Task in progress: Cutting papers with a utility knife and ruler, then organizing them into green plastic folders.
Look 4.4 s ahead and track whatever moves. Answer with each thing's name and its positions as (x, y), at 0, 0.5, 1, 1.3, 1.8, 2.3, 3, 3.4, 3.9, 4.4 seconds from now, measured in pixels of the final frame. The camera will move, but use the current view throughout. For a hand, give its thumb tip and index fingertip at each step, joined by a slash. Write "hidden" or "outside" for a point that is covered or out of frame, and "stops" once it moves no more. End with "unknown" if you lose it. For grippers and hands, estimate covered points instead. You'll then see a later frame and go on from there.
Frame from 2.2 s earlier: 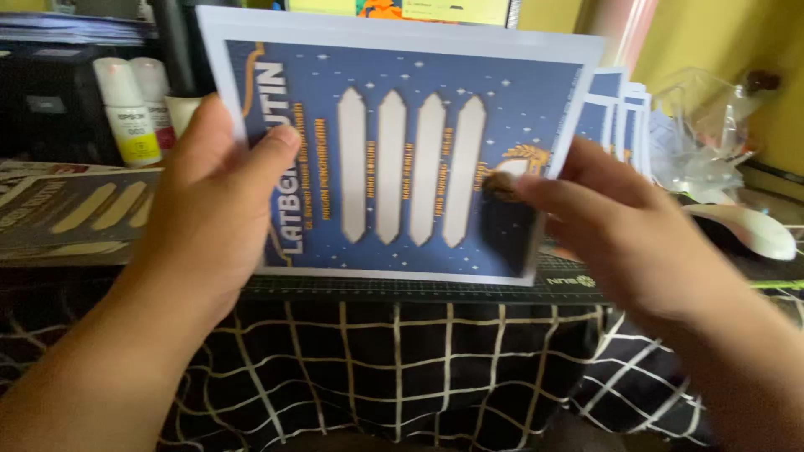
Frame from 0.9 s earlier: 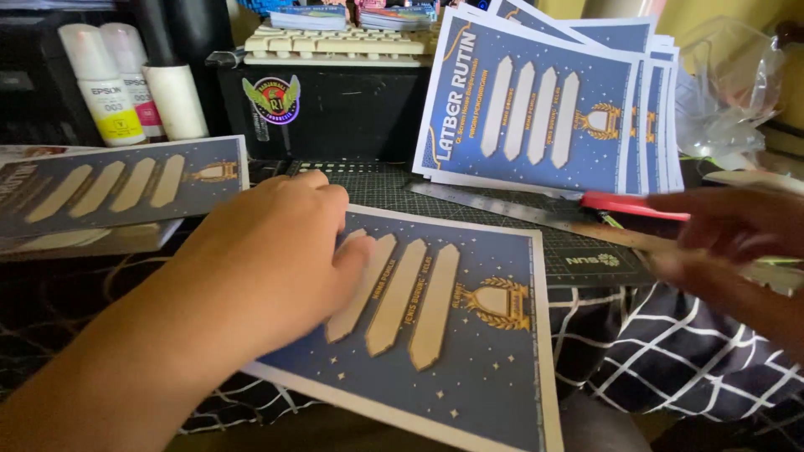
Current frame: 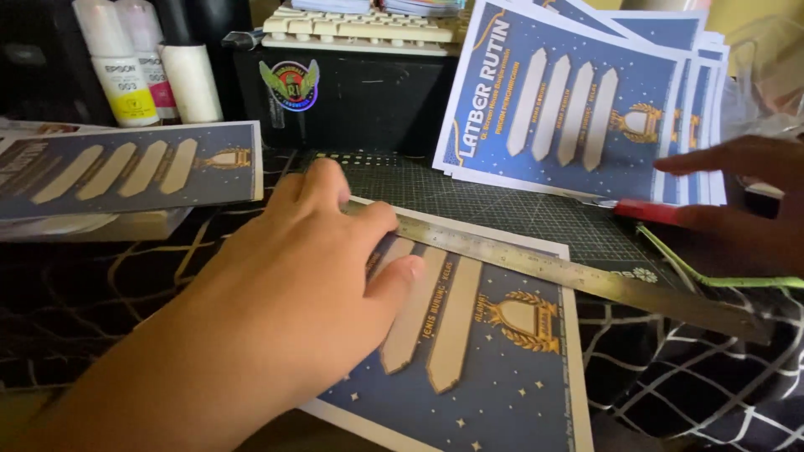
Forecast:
steel ruler: (553, 270) (485, 250) (475, 257) (473, 256) (463, 257) (476, 254) (464, 240) (465, 232) (457, 229) (457, 234)
red utility knife: (647, 211) (659, 160) (451, 203) (448, 202) (441, 201) (436, 194) (527, 203) (522, 203) (560, 185) (602, 165)
left hand: (411, 265)/(372, 246) (429, 263)/(396, 228) (430, 271)/(408, 227) (431, 273)/(412, 233) (430, 268)/(414, 231) (444, 287)/(410, 252) (459, 313)/(414, 232) (468, 297)/(418, 225) (448, 300)/(411, 228) (456, 306)/(411, 233)
right hand: (673, 226)/(671, 183) (689, 176)/(671, 159) (412, 190)/(395, 177) (401, 188)/(389, 181) (396, 191)/(376, 178) (402, 193)/(379, 181) (524, 209)/(494, 197) (521, 206)/(496, 190) unknown

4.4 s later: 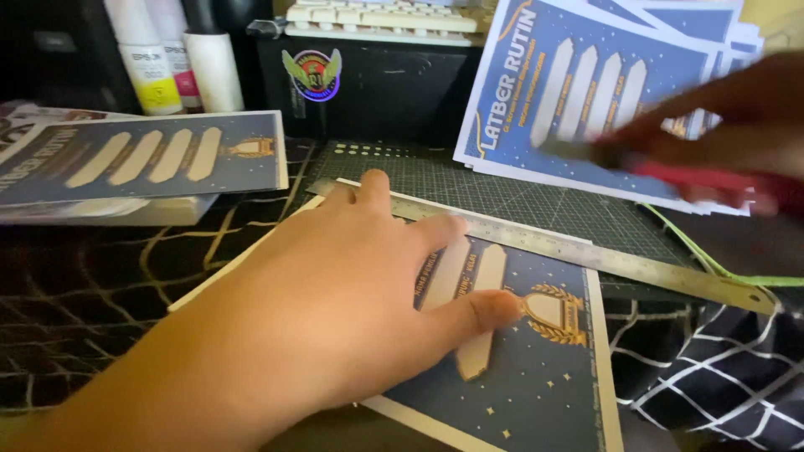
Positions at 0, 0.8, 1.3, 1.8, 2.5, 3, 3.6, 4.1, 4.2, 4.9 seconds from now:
steel ruler: (530, 240) (565, 266) (538, 256) (536, 258) (557, 262) (563, 273) (530, 261) (534, 259) (550, 264) (565, 274)
red utility knife: (653, 166) (423, 179) (657, 247) (561, 214) (421, 166) (428, 178) (685, 259) (709, 182) (534, 173) (440, 174)
left hand: (506, 314)/(448, 234) (534, 321)/(444, 271) (495, 278)/(457, 241) (491, 274)/(443, 257) (498, 279)/(463, 239) (498, 280)/(465, 254) (469, 265)/(448, 243) (476, 268)/(450, 259) (489, 272)/(456, 273) (502, 282)/(468, 269)
right hand: (696, 157)/(659, 140) (428, 187)/(397, 176) (655, 255)/(604, 240) unknown

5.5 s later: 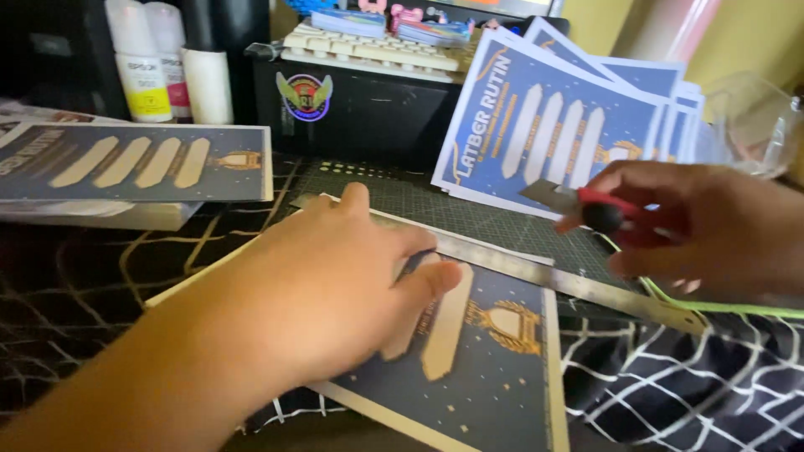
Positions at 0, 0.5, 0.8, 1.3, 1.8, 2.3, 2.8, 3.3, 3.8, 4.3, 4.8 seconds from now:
thin bunch of blue certificate sheets: (396, 316) (396, 316) (396, 316) (379, 308) (377, 296) outside (499, 44) hidden hidden hidden hidden
thick stack of blue certificates: (568, 132) (568, 132) (568, 132) (568, 132) (568, 132) (568, 132) (598, 140) (612, 119) (601, 126) (577, 132) (529, 123)
red utility knife: (622, 218) (572, 205) (568, 218) (394, 121) (340, 129) (444, 193) stops
thin white paper strip: hidden (444, 225) (439, 221) (237, 96) (160, 172) (160, 172) (160, 172) (160, 172) (160, 172) (160, 172) hidden
left hand: (458, 276)/(403, 300) (422, 439)/(404, 273) (395, 448)/(383, 285) (360, 437)/(382, 290) (353, 332)/(363, 295) outside (563, 156)/(546, 61) (547, 35)/(485, 29) (541, 39)/(540, 10) (514, 92)/(477, 60) (474, 133)/(456, 107)
right hand: (618, 274)/(597, 231) (548, 248)/(559, 234) (538, 247)/(550, 235) (346, 135)/(342, 127) (333, 150)/(352, 148) (776, 74)/(720, 102) (649, 133)/(634, 146) (712, 108)/(687, 90) (709, 89)/(723, 30) (663, 140)/(648, 127) outside/(785, 133)

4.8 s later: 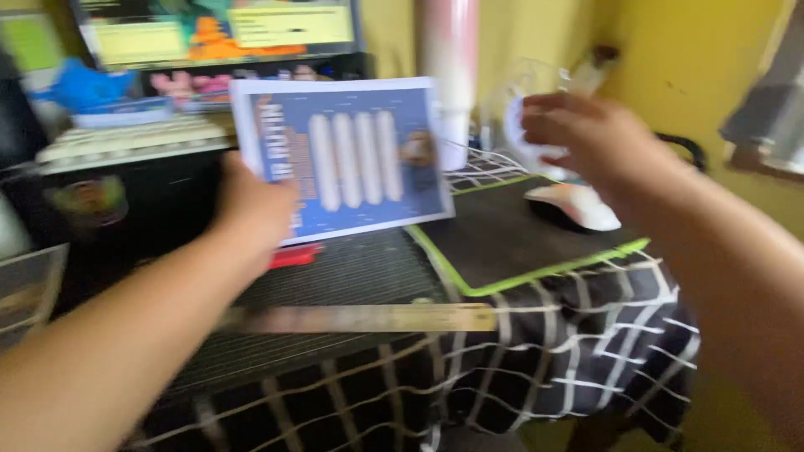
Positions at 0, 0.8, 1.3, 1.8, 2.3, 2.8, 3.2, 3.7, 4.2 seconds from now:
thick stack of blue certificates: (345, 157) (353, 127) stops
green plastic snap folder: hidden (625, 248) (625, 255) (620, 242) (618, 293) (591, 287) (586, 279) (599, 285) (689, 300)
left hand: (292, 184)/(267, 164) (708, 355)/(694, 332) (695, 334)/(684, 334) (693, 337)/(682, 337) (673, 276)/(658, 268) (593, 261)/(593, 262) (584, 255)/(590, 268) (563, 281)/(554, 281) (557, 282)/(543, 280)
right hand: (539, 120)/(525, 115) (631, 278)/(628, 285) (577, 275)/(568, 278) (599, 244)/(592, 252) (595, 279)/(590, 282) (577, 286)/(573, 282) (572, 275)/(563, 271) (584, 287)/(578, 285) (720, 310)/(711, 314)

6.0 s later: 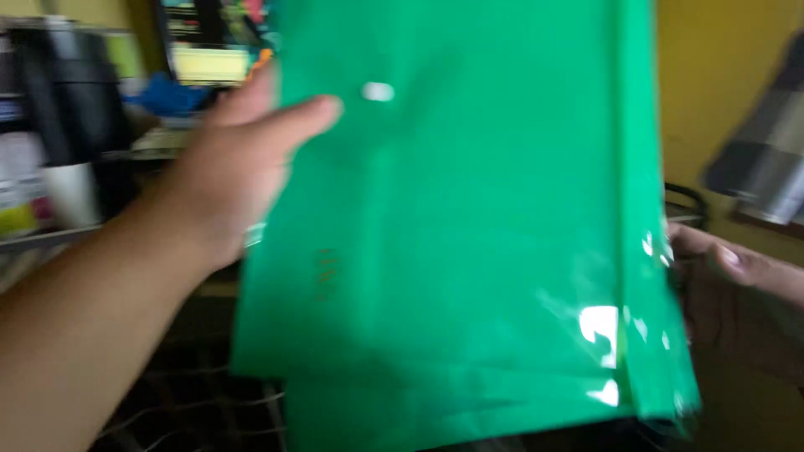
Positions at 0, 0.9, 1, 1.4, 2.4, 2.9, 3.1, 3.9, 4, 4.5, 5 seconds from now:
green plastic snap folder: (452, 201) outside outside outside outside outside (53, 345) (219, 268) (230, 265) (317, 251) (321, 261)
green plastic snap folder: (465, 414) (167, 330) (163, 328) outside hidden hidden hidden hidden hidden hidden hidden

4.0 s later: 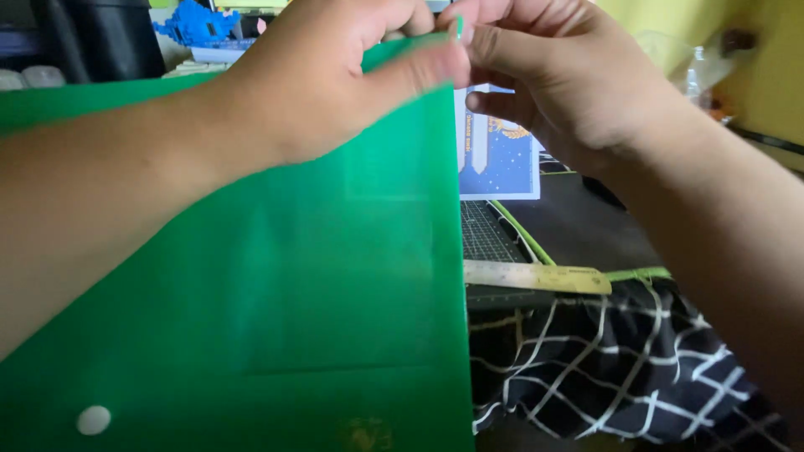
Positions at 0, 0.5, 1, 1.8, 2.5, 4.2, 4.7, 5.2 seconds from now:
green plastic snap folder: (220, 270) (329, 265) (334, 278) (315, 300) (325, 265) (282, 255) (266, 274) (131, 299)
left hand: (460, 67)/(427, 56) (489, 94)/(492, 47) (502, 109)/(496, 41) (423, 58)/(399, 21) outside unknown
right hand: (464, 30)/(458, 38) (527, 63)/(518, 74) (509, 100)/(502, 94) (505, 165)/(482, 174) (510, 144)/(512, 127) (299, 442)/(295, 339) outside/(239, 336) outside/(152, 329)

